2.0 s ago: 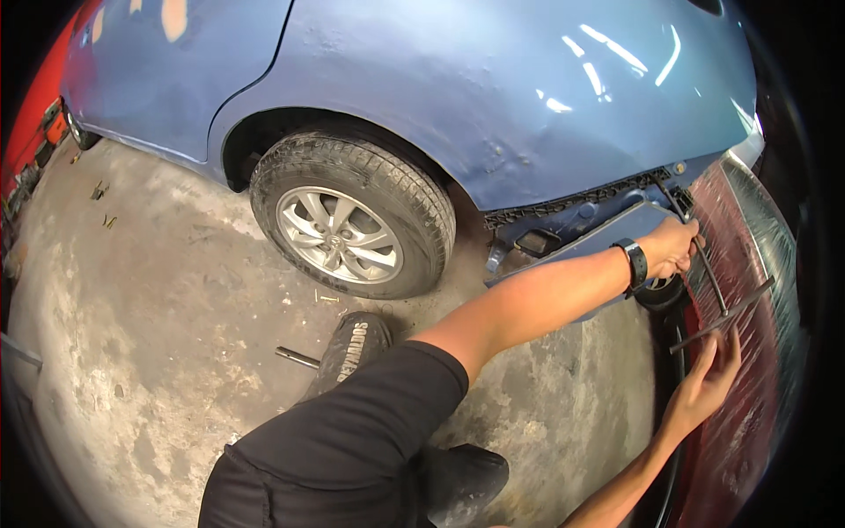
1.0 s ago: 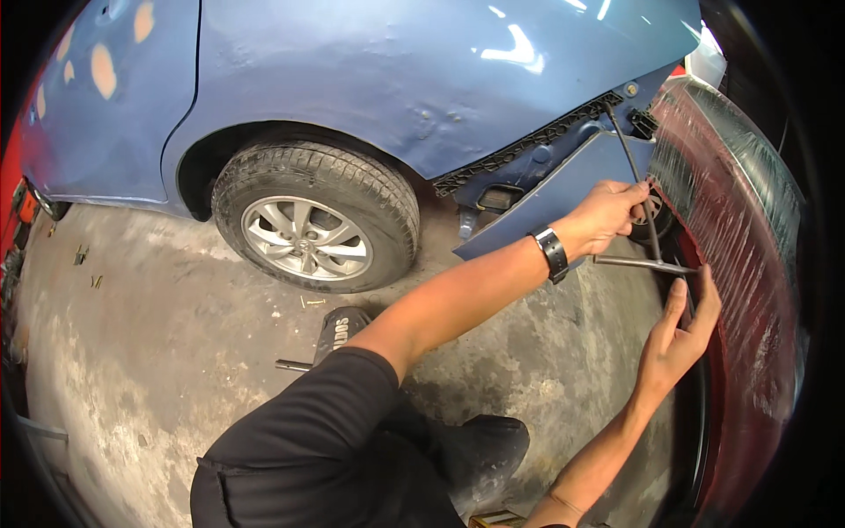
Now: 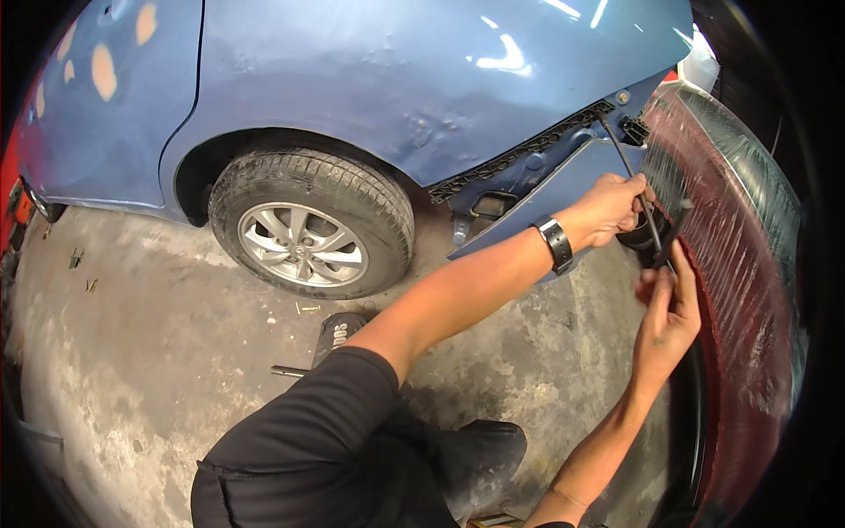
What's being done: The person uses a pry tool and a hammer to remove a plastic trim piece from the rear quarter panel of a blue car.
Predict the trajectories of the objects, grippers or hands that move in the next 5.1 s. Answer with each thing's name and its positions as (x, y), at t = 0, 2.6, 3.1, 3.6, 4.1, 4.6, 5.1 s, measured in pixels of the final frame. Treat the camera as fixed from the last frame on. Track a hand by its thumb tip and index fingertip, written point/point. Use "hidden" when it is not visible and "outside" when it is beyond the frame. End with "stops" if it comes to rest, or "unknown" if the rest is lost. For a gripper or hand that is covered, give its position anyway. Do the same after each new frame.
metal T-handle socket wrench: (643, 201) (503, 383) (517, 385) (511, 376) (508, 380) (502, 377) (498, 375)
left hand: (642, 176)/(650, 200) (569, 249)/(567, 253) (414, 368)/(402, 370) (368, 290)/(368, 295) (383, 224)/(384, 220) (429, 191)/(419, 187) (431, 190)/(423, 191)
right hand: (661, 274)/(669, 242) (492, 386)/(490, 395) (507, 388)/(504, 397) (502, 378)/(501, 388) (500, 382)/(498, 393) (495, 378)/(494, 387) (490, 377)/(489, 386)

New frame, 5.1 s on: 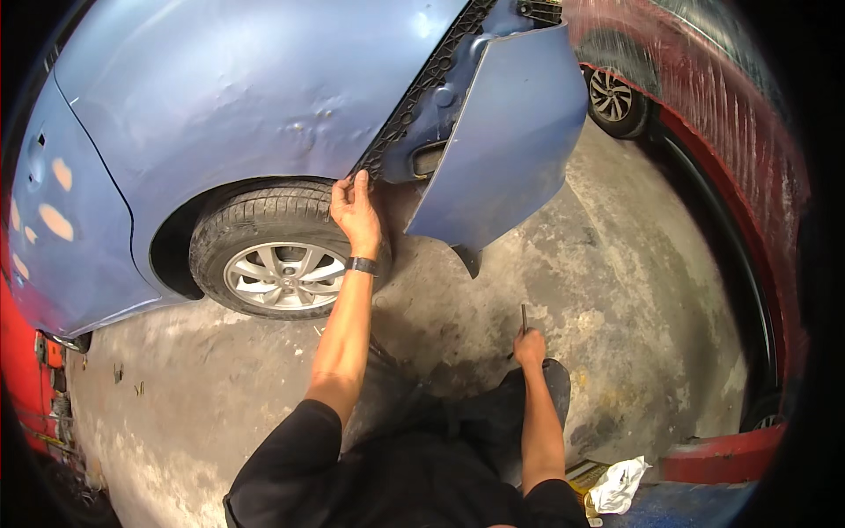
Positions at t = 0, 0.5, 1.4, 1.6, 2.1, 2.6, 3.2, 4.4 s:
metal T-handle socket wrench: (524, 325) (529, 326) (512, 346) stops
left hand: (362, 176)/(357, 180) (360, 175)/(359, 179) (343, 170)/(342, 174) (347, 173)/(346, 180) (357, 180)/(355, 184) (333, 198)/(340, 210) (429, 450)/(396, 418) (603, 169)/(587, 205)
right hand: (520, 329)/(523, 338) (524, 326)/(527, 337) (506, 377)/(512, 376) (475, 399)/(478, 400) (538, 319)/(547, 311) (520, 375)/(530, 365) (566, 421)/(571, 418) (605, 137)/(608, 143)

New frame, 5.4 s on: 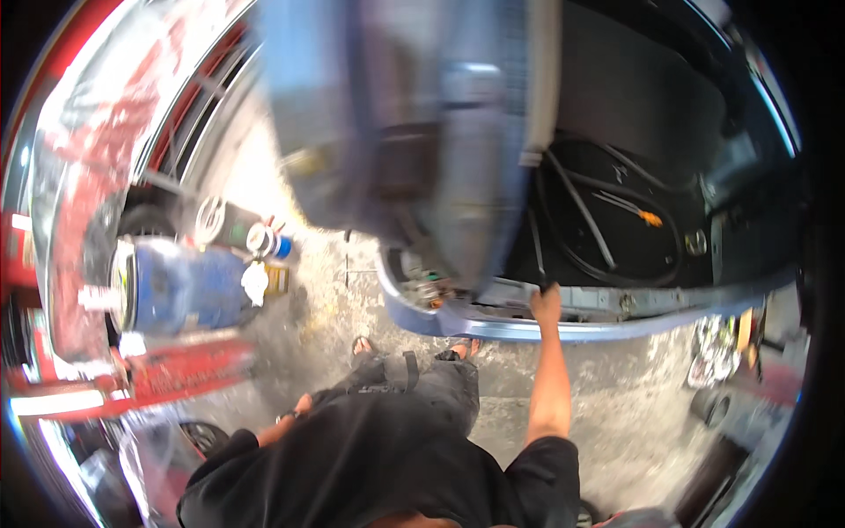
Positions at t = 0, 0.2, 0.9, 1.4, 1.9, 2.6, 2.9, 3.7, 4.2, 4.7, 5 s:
long flat screwdriver with red and black handle: (539, 253) (552, 323) (353, 291) (333, 232) (370, 232) (364, 232) (365, 232) (373, 229) (376, 216) (372, 218) (377, 212)
left hand: (320, 397)/(319, 399) (324, 398)/(325, 398) (365, 241)/(374, 248) (409, 196)/(420, 197) (406, 196)/(415, 202) (403, 191)/(415, 203) (403, 191)/(415, 204) (404, 196)/(414, 203) (400, 194)/(411, 200) stops
right hand: (536, 293)/(546, 291) (531, 353)/(534, 364) (363, 369)/(381, 353) (338, 277)/(358, 261) (376, 269)/(403, 268) (371, 277)/(397, 269) (371, 273)/(393, 277) (381, 261)/(402, 252) (384, 246)/(402, 235) stops

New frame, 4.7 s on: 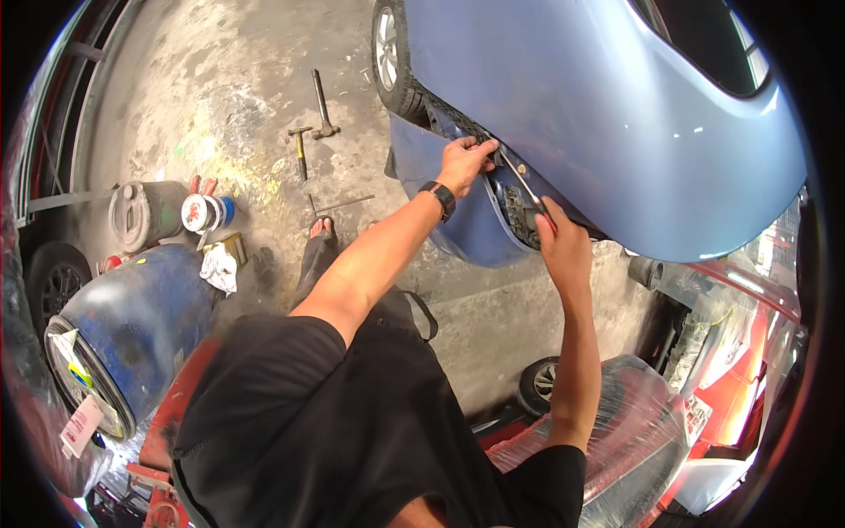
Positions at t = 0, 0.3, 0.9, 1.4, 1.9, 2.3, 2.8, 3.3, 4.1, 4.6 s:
long flat screwdriver with red and black handle: (527, 186) (516, 175) (521, 183) (515, 182) (537, 225) (531, 221) (503, 247) (395, 209) (327, 132) (333, 105)
left hand: (494, 141)/(485, 142) (493, 143)/(485, 144) (491, 145)/(482, 145) (486, 145)/(480, 146) (476, 141)/(471, 142) (466, 133)/(467, 137) (423, 152)/(418, 149) (260, 221)/(266, 214) (217, 132)/(229, 135) (206, 46)/(206, 47)
right hand: (541, 217)/(548, 201) (528, 207)/(536, 195) (534, 215)/(542, 199) (525, 215)/(533, 200) (544, 286)/(557, 264) (534, 272)/(546, 253) (511, 299)/(519, 285) (382, 245)/(375, 251) (303, 150)/(286, 151) (300, 113)/(286, 113)

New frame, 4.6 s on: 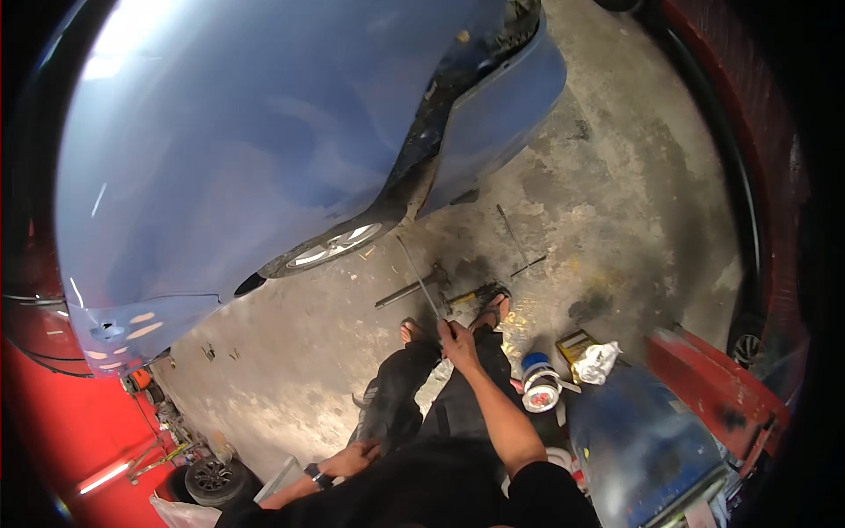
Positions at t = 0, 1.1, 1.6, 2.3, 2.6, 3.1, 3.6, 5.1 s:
long flat screwdriver with red and black handle: (422, 286) (382, 174) (363, 182) (367, 182) (367, 176) (369, 178) (368, 184) (381, 164)
left hand: (381, 447)/(380, 444) (317, 159)/(313, 132) (332, 173)/(325, 137) (383, 187)/(373, 144) (386, 186)/(379, 145) unknown
right hand: (441, 321)/(442, 336) (402, 216)/(405, 212) (376, 212)/(381, 209) (376, 208)/(381, 206) (376, 209)/(381, 210) (379, 209)/(384, 209) (378, 211)/(383, 210) (384, 202)/(383, 206)

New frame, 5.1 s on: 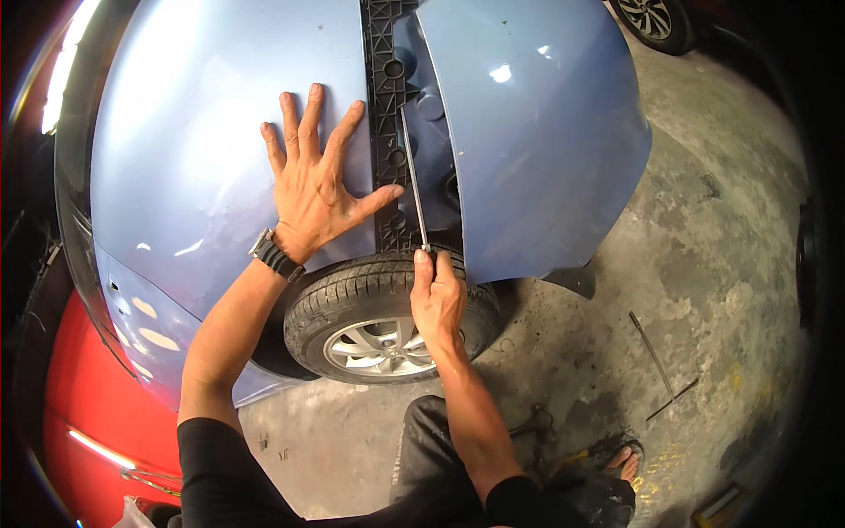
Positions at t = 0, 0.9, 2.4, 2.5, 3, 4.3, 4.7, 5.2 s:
long flat screwdriver with red and black handle: (416, 191) (422, 177) (418, 168) (417, 175) (413, 180) (418, 178) (418, 179) (425, 168)
right hand: (420, 250)/(429, 268) (432, 227)/(448, 228) (441, 213)/(456, 216) (437, 216)/(449, 221) (432, 222)/(443, 231) (429, 236)/(456, 222) (430, 234)/(455, 225) (435, 222)/(465, 204)

